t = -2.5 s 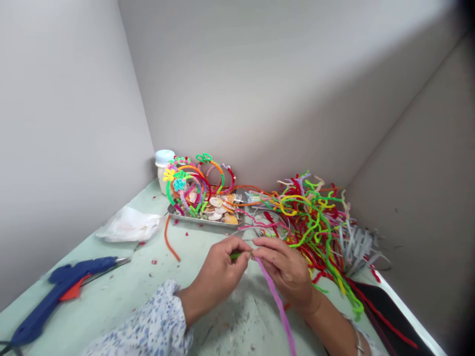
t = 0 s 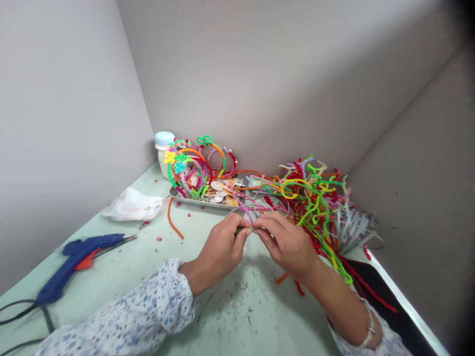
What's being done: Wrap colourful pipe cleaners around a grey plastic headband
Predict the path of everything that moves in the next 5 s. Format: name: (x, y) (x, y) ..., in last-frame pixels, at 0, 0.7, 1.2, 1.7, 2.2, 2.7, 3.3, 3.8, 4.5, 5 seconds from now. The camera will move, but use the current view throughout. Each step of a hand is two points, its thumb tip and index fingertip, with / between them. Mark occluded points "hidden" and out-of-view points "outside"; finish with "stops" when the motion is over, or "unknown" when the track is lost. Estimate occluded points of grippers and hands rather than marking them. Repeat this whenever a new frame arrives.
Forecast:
purple pipe cleaner: (237, 198) (237, 197) (235, 198) (239, 202) (248, 205) (250, 205) (252, 203) (257, 204) (286, 265) (275, 267)
grey plastic headband: (246, 208) (250, 199) (252, 203) (263, 208) (267, 211) (268, 210) (268, 208) (267, 209) (274, 217) (266, 217)
left hand: (248, 230)/(252, 233) (250, 234)/(254, 236) (247, 228)/(253, 231) (245, 220)/(249, 221) (246, 222)/(250, 218) (247, 222)/(252, 221) (246, 225)/(251, 225) (247, 227)/(254, 226) (260, 225)/(260, 226) (253, 222)/(254, 229)
right hand: (258, 231)/(251, 227) (260, 234)/(254, 232) (263, 232)/(257, 222) (257, 225)/(254, 217) (255, 225)/(253, 225) (258, 228)/(256, 230) (258, 231)/(257, 235) (257, 232)/(257, 238) (264, 228)/(260, 230) (265, 228)/(261, 226)

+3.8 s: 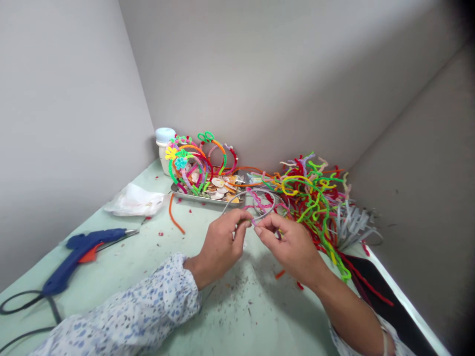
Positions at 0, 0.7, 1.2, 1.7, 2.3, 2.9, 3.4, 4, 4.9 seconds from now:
purple pipe cleaner: (258, 201) (286, 260) (274, 262) (272, 263) (264, 272) (271, 271) (273, 268) (277, 263) (279, 262)
grey plastic headband: (268, 206) (275, 213) (266, 214) (258, 209) (253, 206) stops
left hand: (248, 223)/(254, 222) (261, 221)/(261, 222) (253, 218)/(255, 225) (250, 219)/(253, 224) (250, 224)/(257, 226) (249, 225)/(254, 227) (250, 226)/(254, 228) stops
right hand: (258, 228)/(257, 234) (265, 224)/(260, 226) (265, 224)/(262, 222) (260, 229)/(256, 228) (260, 229)/(255, 222) (260, 229)/(254, 223) (260, 228)/(255, 225) stops

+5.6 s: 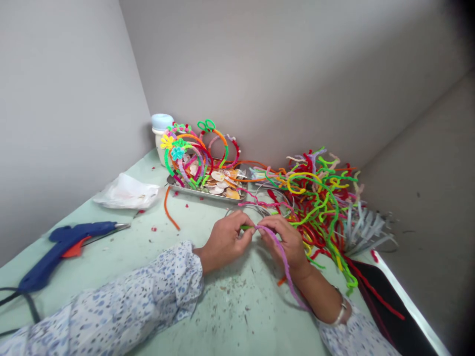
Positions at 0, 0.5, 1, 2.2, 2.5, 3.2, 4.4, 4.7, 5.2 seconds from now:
purple pipe cleaner: (286, 263) (287, 261) (287, 261) (332, 252) (322, 232) (338, 230) (341, 256) (330, 246) (335, 231)

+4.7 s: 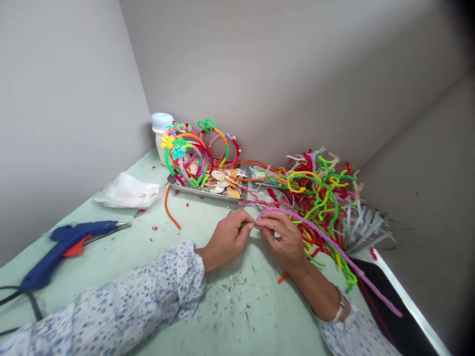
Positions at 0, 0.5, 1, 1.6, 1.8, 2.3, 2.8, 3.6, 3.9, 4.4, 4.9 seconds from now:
purple pipe cleaner: (330, 243) (335, 228) (334, 200) (298, 181) (293, 183) (295, 188) (295, 191) (293, 191) (293, 191) (291, 191) (289, 190)

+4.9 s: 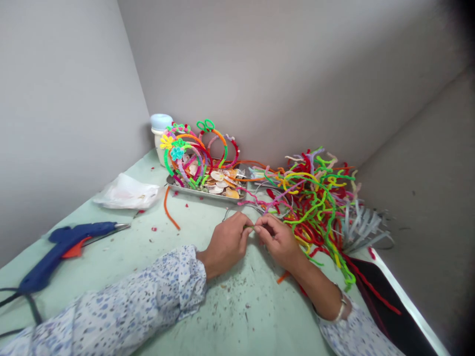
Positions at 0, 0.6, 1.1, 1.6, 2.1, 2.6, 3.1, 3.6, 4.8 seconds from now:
purple pipe cleaner: (288, 190) (286, 192) (284, 193) (282, 193) (281, 192) (280, 191) (281, 190) (274, 188) (272, 192)
grey plastic headband: (247, 205) (247, 205) (247, 205) (247, 205) (248, 205) (248, 205) (248, 205) (255, 204) (258, 205)
left hand: (248, 229)/(253, 230) (249, 228)/(253, 229) (249, 229)/(254, 230) (249, 229)/(253, 230) (250, 229)/(254, 230) (250, 230)/(254, 230) (250, 229)/(254, 231) (248, 222)/(256, 220) (248, 223)/(253, 225)
right hand: (258, 227)/(257, 231) (258, 227)/(256, 228) (258, 227)/(257, 232) (258, 226)/(257, 229) (258, 226)/(257, 231) (258, 227)/(258, 233) (257, 226)/(258, 233) (267, 223)/(262, 221) (257, 229)/(256, 232)

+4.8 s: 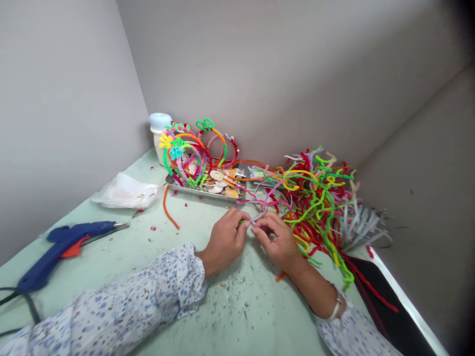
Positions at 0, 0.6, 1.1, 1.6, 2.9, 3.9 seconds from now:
purple pipe cleaner: (271, 191) (260, 196) (255, 197) (254, 197) (254, 206) (280, 224)
left hand: (247, 222)/(252, 224) (246, 219)/(251, 221) (248, 222)/(252, 224) (248, 224)/(252, 225) (241, 214)/(245, 216) (247, 218)/(250, 221)
right hand: (255, 228)/(255, 231) (253, 232)/(251, 229) (255, 229)/(251, 226) (255, 228)/(253, 231) (257, 231)/(256, 234) (266, 229)/(261, 218)

